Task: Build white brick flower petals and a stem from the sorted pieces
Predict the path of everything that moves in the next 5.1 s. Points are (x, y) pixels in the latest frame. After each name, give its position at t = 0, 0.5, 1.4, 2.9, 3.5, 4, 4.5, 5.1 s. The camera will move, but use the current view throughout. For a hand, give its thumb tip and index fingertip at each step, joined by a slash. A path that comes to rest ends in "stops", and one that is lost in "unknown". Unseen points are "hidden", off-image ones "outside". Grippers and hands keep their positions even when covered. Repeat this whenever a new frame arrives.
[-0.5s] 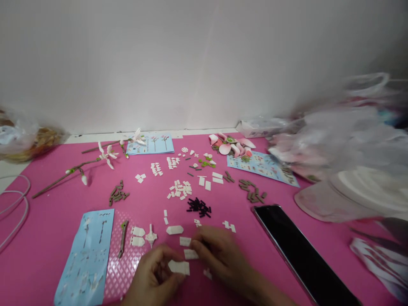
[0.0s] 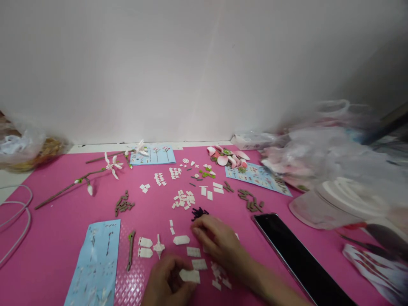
left hand: (191, 283)/(190, 271) (193, 279)/(190, 268) (197, 279)/(190, 273) (193, 285)/(194, 276) (193, 281)/(187, 277) (194, 281)/(187, 284) (196, 285)/(190, 281) (198, 280)/(188, 292)
right hand: (196, 223)/(195, 232) (163, 185)/(165, 180) (189, 227)/(190, 234) (200, 279)/(202, 277) (204, 285)/(204, 290) (202, 283)/(208, 293) (202, 284)/(208, 293) (204, 287)/(210, 295)

